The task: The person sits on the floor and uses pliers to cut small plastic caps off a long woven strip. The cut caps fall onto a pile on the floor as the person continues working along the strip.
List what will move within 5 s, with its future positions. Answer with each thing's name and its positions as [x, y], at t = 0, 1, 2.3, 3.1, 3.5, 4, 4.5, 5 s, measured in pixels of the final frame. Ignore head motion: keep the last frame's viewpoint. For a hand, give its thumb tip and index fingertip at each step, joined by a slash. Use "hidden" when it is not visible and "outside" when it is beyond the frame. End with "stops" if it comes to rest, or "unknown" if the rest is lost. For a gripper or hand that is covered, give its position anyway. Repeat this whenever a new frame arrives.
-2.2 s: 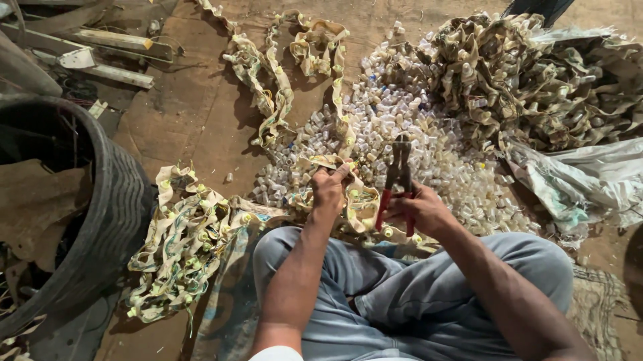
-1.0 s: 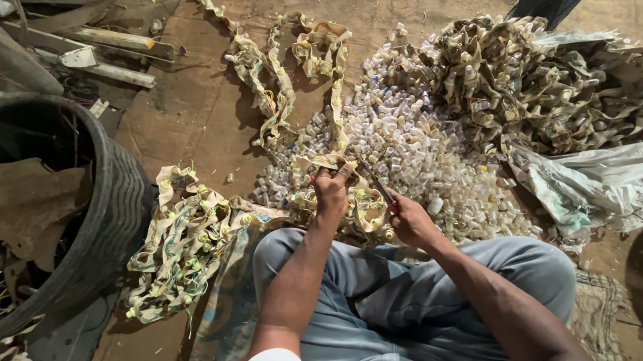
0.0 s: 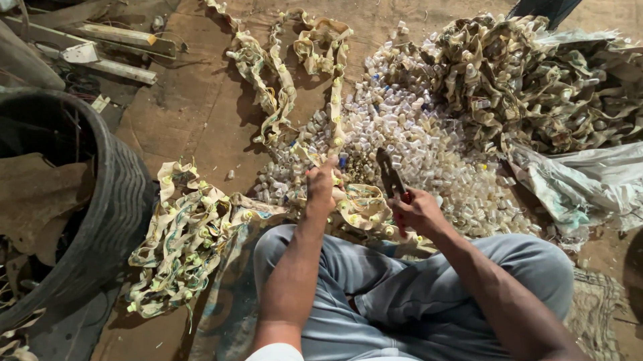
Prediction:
red-handled pliers: [394, 187] [400, 163] [399, 189] [393, 193] [383, 190] [383, 190] [381, 193] [394, 194]
long beige woven strip with caps: [333, 160] [371, 189] [348, 161] [342, 160] stops
left hand: [335, 158]/[335, 170] [374, 212]/[383, 219] [349, 175]/[345, 161] [339, 167]/[334, 154] [345, 167]/[340, 155] [348, 168]/[334, 156] [348, 171]/[335, 157] [340, 171]/[331, 157]
right hand: [390, 199]/[393, 204] [388, 195]/[391, 178] [396, 203]/[396, 203] [403, 220]/[392, 185] [402, 219]/[388, 182] [405, 218]/[390, 182] [390, 213]/[385, 184] [391, 207]/[393, 211]

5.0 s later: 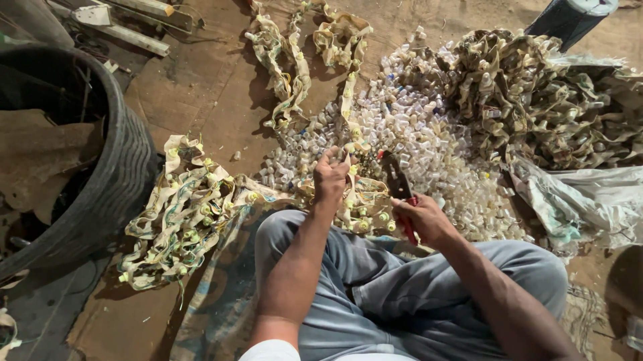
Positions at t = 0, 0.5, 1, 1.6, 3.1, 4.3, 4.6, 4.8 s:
red-handled pliers: [400, 191] [404, 186] [413, 181] [395, 192] [421, 177] [403, 194] [389, 200] [384, 195]
long beige woven strip with caps: [351, 151] [357, 162] [357, 156] [355, 155] [364, 164] [345, 154] [347, 154] [350, 156]
left hand: [347, 162]/[338, 148] [350, 169]/[343, 159] [347, 157]/[358, 159] [345, 156]/[351, 162] [376, 172]/[363, 163] [354, 159]/[336, 154] [359, 159]/[339, 155] [364, 161]/[343, 158]
right hand: [395, 203]/[396, 207] [401, 203]/[402, 204] [407, 196]/[408, 198] [395, 210]/[389, 198] [415, 182]/[414, 184] [401, 212]/[390, 203] [387, 226]/[383, 213] [384, 225]/[380, 210]

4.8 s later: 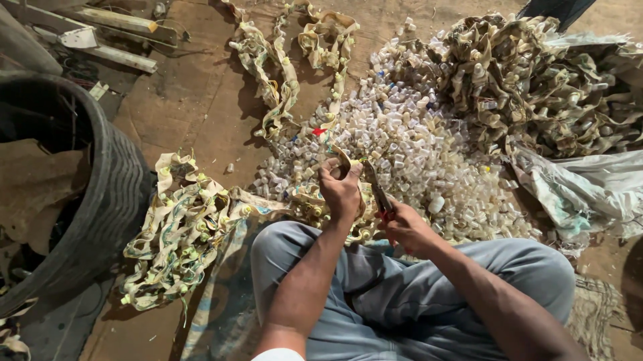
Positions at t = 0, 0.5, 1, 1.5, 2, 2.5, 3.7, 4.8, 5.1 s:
red-handled pliers: [381, 198] [382, 197] [386, 194] [399, 196] [402, 192] [425, 173] [415, 175] [392, 186] [383, 188]
long beige woven strip with caps: [345, 159] [348, 158] [350, 160] [337, 161] [339, 162] [387, 188] [371, 171] [343, 157] [342, 157]
left hand: [359, 164]/[338, 162] [365, 166]/[345, 162] [366, 169]/[347, 165] [341, 162]/[332, 156] [343, 166]/[333, 155] [380, 203]/[393, 184] [378, 185]/[361, 164] [344, 165]/[331, 153] [343, 164]/[331, 151]
right hand: [383, 229]/[378, 213] [383, 226]/[376, 208] [378, 205]/[381, 219] [390, 200]/[396, 214] [396, 200]/[394, 201] [405, 182]/[411, 178] [406, 178]/[406, 175] [404, 208]/[395, 192] [396, 208]/[392, 187]

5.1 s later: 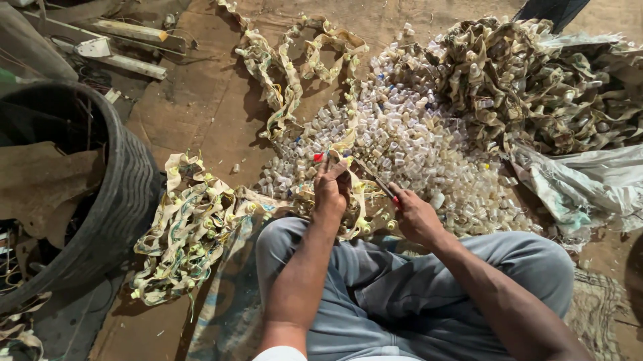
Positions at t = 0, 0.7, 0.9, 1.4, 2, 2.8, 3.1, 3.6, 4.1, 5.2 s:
red-handled pliers: [383, 186] [382, 186] [382, 185] [380, 183] [393, 187] [424, 169] [409, 167] [395, 173] [388, 198] [380, 199]
long beige woven strip with caps: [343, 156] [344, 157] [345, 156] [345, 154] [342, 166] [370, 174] [386, 182] [369, 171] [341, 159] [345, 162]
left hand: [343, 163]/[332, 151] [346, 163]/[338, 153] [345, 164]/[335, 155] [346, 162]/[338, 153] [340, 165]/[345, 168] [365, 181]/[364, 196] [377, 201]/[376, 202] [371, 183]/[373, 176] [348, 168]/[347, 164] [351, 163]/[347, 169]
right hand: [396, 205]/[391, 184] [394, 202]/[392, 181] [393, 204]/[390, 183] [379, 203]/[382, 201] [393, 200]/[392, 198] [415, 188]/[406, 175] [403, 190]/[399, 179] [393, 198]/[387, 186] [392, 220]/[391, 215] [389, 226]/[387, 223]

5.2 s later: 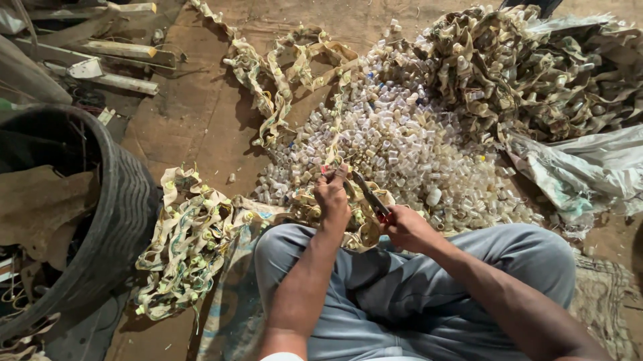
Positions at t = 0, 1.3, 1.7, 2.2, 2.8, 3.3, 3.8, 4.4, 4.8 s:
red-handled pliers: [374, 201] [376, 189] [374, 189] [391, 191] [397, 185] [405, 184] [409, 183] [405, 181] [405, 178]
long beige woven strip with caps: [337, 166] [338, 165] [338, 165] [336, 169] [336, 177] [369, 197] [379, 194] [389, 190] [386, 183]
left hand: [343, 167]/[339, 173] [341, 166]/[340, 172] [341, 165]/[339, 169] [341, 173]/[337, 172] [335, 177]/[333, 175] [360, 204]/[366, 208] [363, 205]/[362, 195] [347, 198]/[321, 181] [383, 207]/[385, 208]
right hand: [385, 227]/[383, 225] [392, 212]/[391, 181] [384, 206]/[385, 187] [386, 198]/[395, 211] [397, 198]/[396, 200] [390, 200]/[388, 193] [392, 198]/[399, 193] [399, 200]/[404, 177] [399, 206]/[399, 184]

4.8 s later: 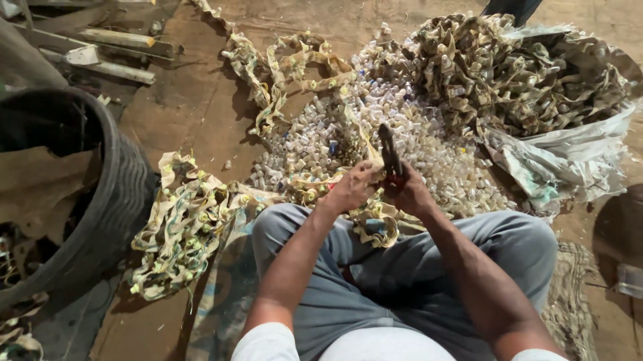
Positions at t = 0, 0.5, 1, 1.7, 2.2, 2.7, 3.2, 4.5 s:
red-handled pliers: [391, 160] [383, 151] [382, 142] [376, 152] [378, 155] [359, 178] [359, 176] [371, 156]
long beige woven strip with caps: [374, 165] [369, 170] [365, 164] [339, 146] [334, 145] [333, 143] [334, 144] [325, 155]
left hand: [370, 188]/[372, 189] [368, 179]/[366, 173] [365, 164]/[366, 166] [338, 148]/[337, 145] [334, 148]/[331, 145] [331, 146]/[328, 145] [337, 148]/[334, 146] [300, 147]/[307, 147]
right hand: [385, 187]/[386, 166] [386, 173]/[382, 151] [376, 156]/[376, 147] [372, 169]/[371, 158] [378, 185]/[369, 174] [377, 206]/[365, 199] [377, 207]/[365, 195] [372, 178]/[365, 171]

